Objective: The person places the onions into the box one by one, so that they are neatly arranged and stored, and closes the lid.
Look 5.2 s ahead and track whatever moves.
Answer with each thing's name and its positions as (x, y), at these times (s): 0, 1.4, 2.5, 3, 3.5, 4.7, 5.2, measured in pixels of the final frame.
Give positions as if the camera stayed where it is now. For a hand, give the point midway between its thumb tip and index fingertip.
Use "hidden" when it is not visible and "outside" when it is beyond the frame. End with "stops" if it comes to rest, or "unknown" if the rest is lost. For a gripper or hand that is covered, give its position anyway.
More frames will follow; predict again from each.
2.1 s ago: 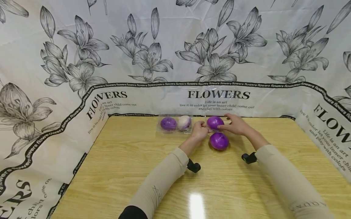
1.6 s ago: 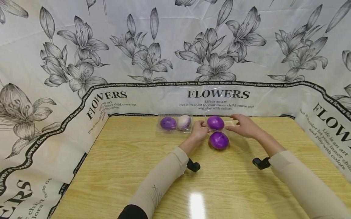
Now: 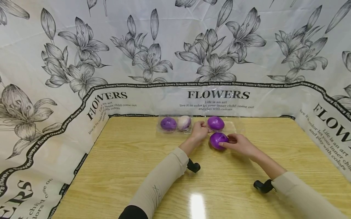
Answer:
dark purple onion: (219, 141) (222, 142) (233, 126) (235, 122) (233, 121) (231, 123) (230, 121)
right hand: (229, 139) (228, 138) (238, 123) (240, 119) (237, 120) (235, 121) (240, 108)

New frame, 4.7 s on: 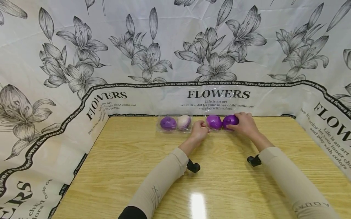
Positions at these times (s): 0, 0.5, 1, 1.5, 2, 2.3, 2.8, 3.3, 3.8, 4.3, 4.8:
right hand: (235, 121) (240, 107) (244, 95) (243, 95) (247, 92) (248, 93) (248, 100) (247, 109) (246, 117) (246, 120) (247, 121)

